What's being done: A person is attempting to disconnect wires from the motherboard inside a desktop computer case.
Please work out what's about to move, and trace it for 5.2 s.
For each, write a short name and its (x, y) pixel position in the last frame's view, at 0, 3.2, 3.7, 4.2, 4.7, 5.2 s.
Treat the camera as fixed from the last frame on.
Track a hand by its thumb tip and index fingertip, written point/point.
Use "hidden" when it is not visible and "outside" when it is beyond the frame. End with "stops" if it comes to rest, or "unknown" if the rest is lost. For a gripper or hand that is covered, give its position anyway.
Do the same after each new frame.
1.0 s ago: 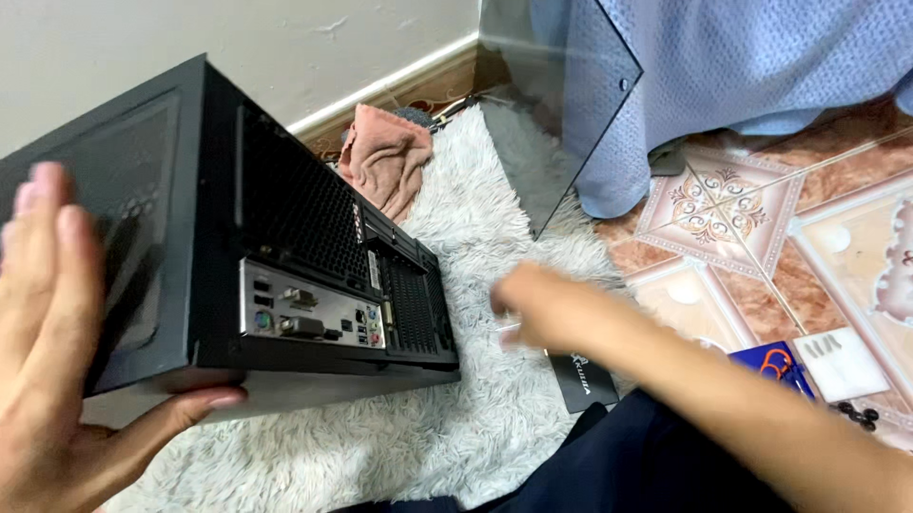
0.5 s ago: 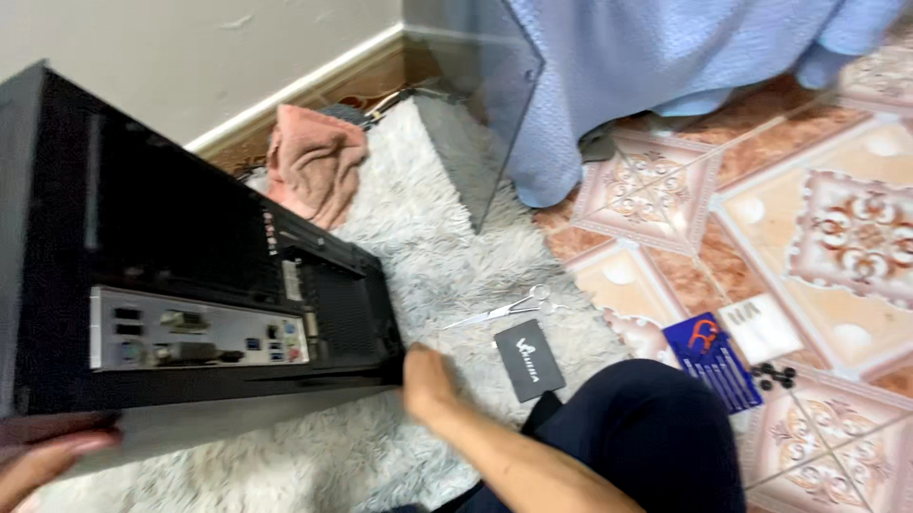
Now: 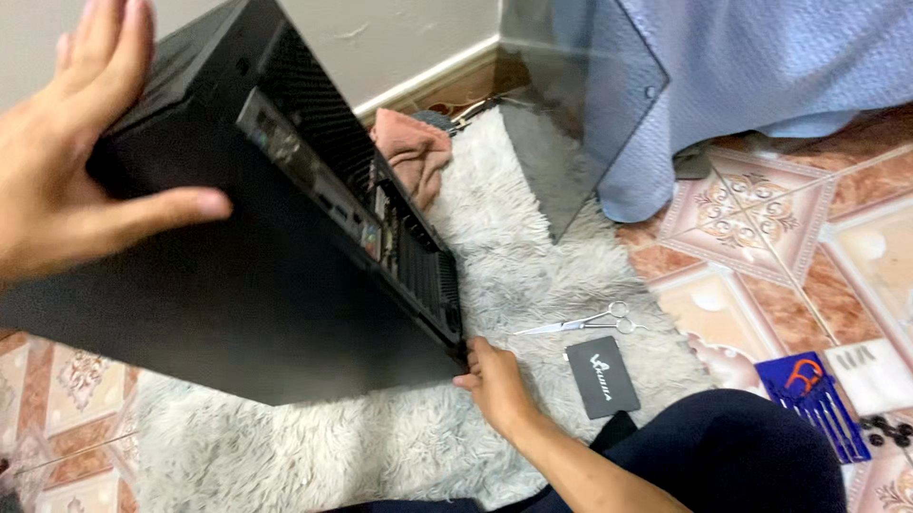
black desktop computer case: (271, 214) (281, 199) (269, 202) (234, 243) (195, 307) (195, 350)
black metal side panel: (228, 292) (224, 244) (212, 278) (248, 360) (289, 412) outside
right hand: (460, 380)/(464, 352) (431, 367)/(432, 310) (418, 373)/(444, 355) (410, 366)/(423, 356) (443, 413)/(455, 418) outside

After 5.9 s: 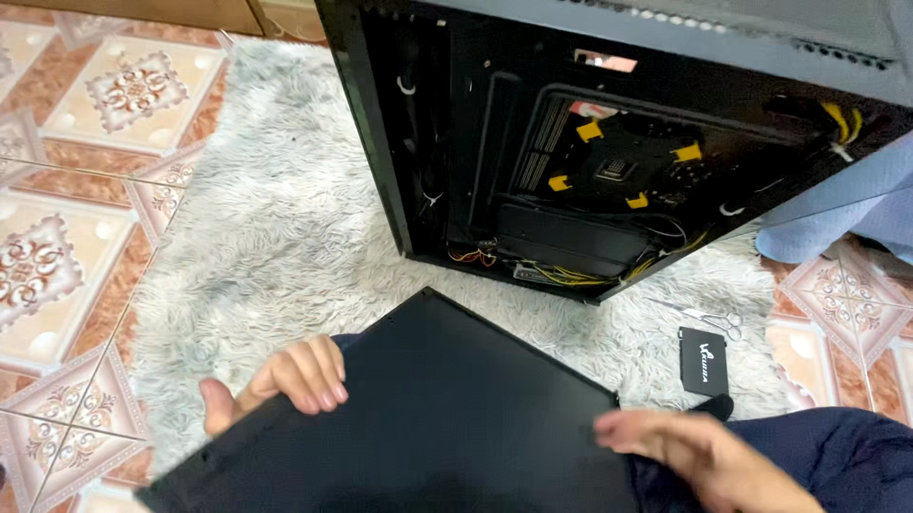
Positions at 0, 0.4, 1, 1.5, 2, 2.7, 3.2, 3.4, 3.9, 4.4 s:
black metal side panel: (421, 420) (436, 413) (431, 406) (430, 411) (438, 408) (464, 411) (482, 388) (542, 360) (523, 353) (534, 356)
left hand: (198, 386)/(311, 414) (216, 378)/(313, 410) (235, 345)/(321, 387) (243, 352)/(333, 388) (245, 342)/(333, 378) (285, 332)/(367, 367) (250, 314)/(335, 339) (255, 303)/(329, 333) (258, 289)/(331, 322) (259, 286)/(331, 317)
right hand: (655, 475)/(610, 433) (544, 296)/(563, 321) (540, 283)/(554, 303) (538, 286)/(540, 301) (579, 350)/(565, 344) (685, 436)/(642, 415) (675, 403)/(629, 368) (672, 330)/(658, 321) (617, 281)/(628, 287) (621, 287)/(625, 283)

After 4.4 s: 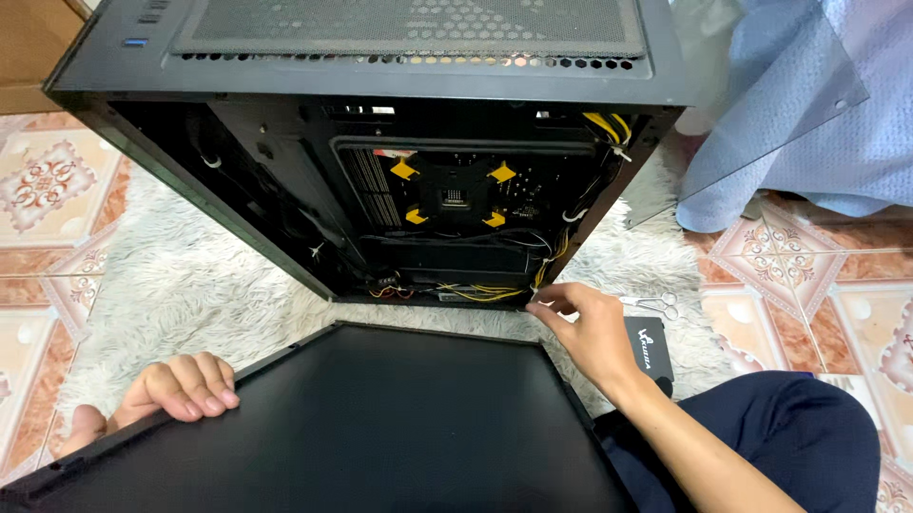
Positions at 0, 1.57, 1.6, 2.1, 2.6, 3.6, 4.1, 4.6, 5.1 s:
black metal side panel: (378, 435) (418, 426) (422, 427) (433, 430) (410, 445) stops
left hand: (87, 412)/(191, 419) (83, 445)/(193, 452) (82, 451)/(193, 455) (72, 463)/(96, 463) unknown
right hand: (531, 307)/(536, 300) (539, 299)/(540, 295) (541, 299)/(540, 296) (551, 298)/(554, 290) (554, 296)/(552, 291) (559, 309)/(545, 294) (556, 311)/(543, 295) (559, 311)/(545, 294) (565, 302)/(573, 268)

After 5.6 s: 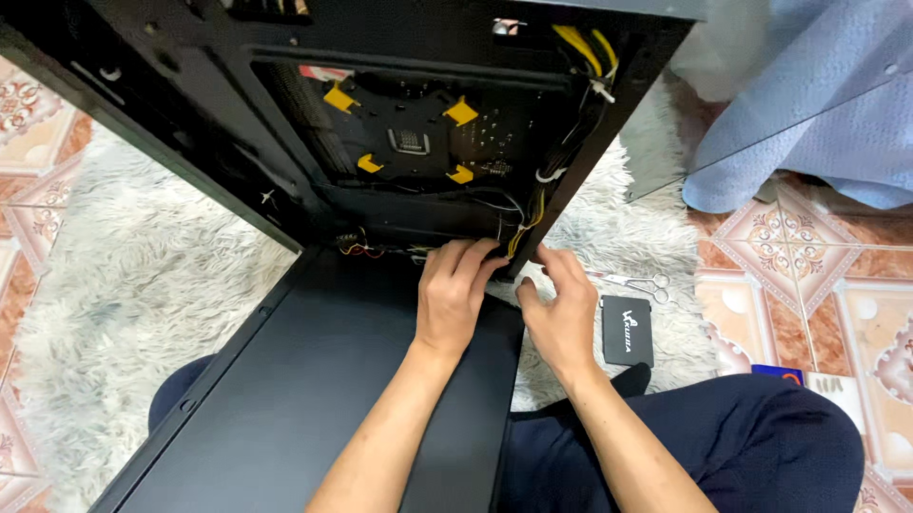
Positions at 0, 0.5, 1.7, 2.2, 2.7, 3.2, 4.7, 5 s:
left hand: (502, 256)/(496, 240) (500, 255)/(492, 245) (502, 258)/(485, 249) (502, 265)/(482, 247) (499, 260)/(479, 246) (501, 269)/(479, 257) (510, 261)/(502, 258) (522, 272)/(508, 262)
right hand: (526, 281)/(532, 243) (528, 291)/(535, 245) (535, 297)/(531, 246) (531, 295)/(531, 249) (534, 296)/(530, 250) (532, 297)/(532, 248) (547, 289)/(542, 258) (755, 302)/(744, 296)

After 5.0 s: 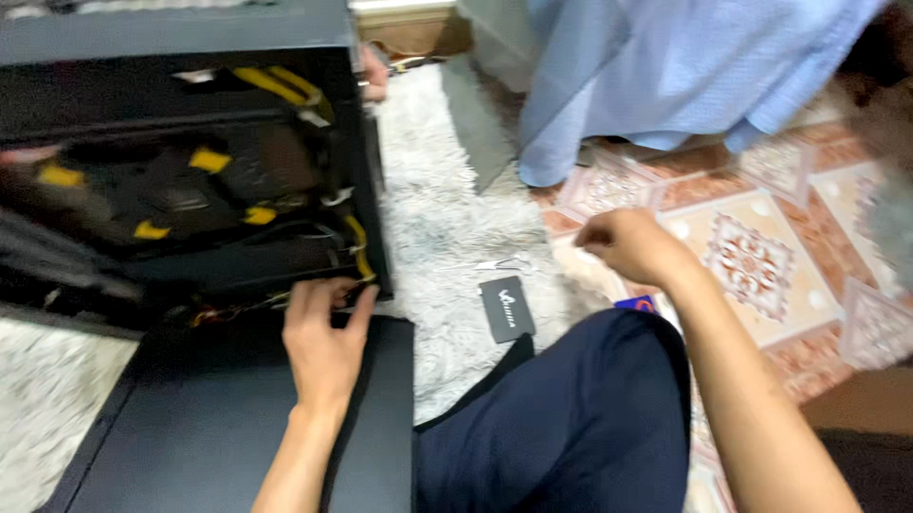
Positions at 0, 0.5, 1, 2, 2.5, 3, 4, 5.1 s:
small silver precision screwdriver: hidden hidden (676, 341) hidden hidden (350, 350) (344, 327) (344, 312)
left hand: (371, 289)/(353, 284) (340, 288)/(326, 289) (313, 286)/(312, 289) (363, 307)/(363, 294) (363, 311)/(368, 296) (366, 307)/(377, 292) (392, 321)/(388, 293) (355, 342)/(355, 320)
right hand: (581, 253)/(574, 250) (717, 391)/(712, 378) (681, 348)/(675, 349) (677, 333)/(682, 332) (384, 378)/(383, 355) (342, 353)/(350, 338) (339, 346)/(343, 327) (326, 322)/(342, 316)

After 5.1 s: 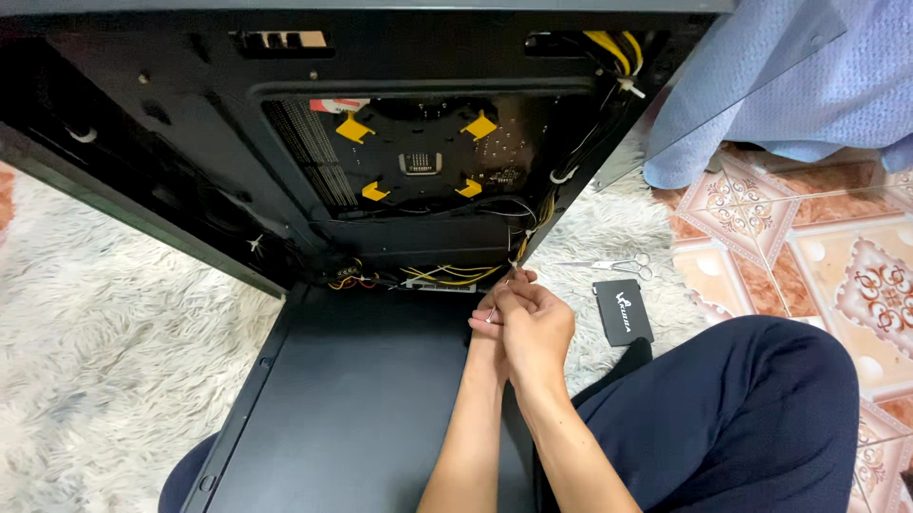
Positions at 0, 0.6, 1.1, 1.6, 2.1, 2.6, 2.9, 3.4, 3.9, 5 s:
small silver precision screwdriver: (509, 282) (519, 283) (525, 288) (522, 283) (522, 284) (528, 280) (523, 282) (528, 280) (526, 280) (520, 282)
left hand: (489, 316)/(490, 294) (537, 291)/(537, 274) (512, 285)/(527, 272) (515, 280)/(533, 276) (517, 283)/(535, 279) (521, 280)/(540, 278) (525, 280)/(543, 279) (518, 278)/(538, 270) (523, 277)/(534, 275) (514, 274)/(527, 276)
right hand: (497, 289)/(502, 287) (520, 290)/(520, 285) (529, 298)/(526, 295) (521, 294)/(513, 297) (523, 291)/(524, 290) stops

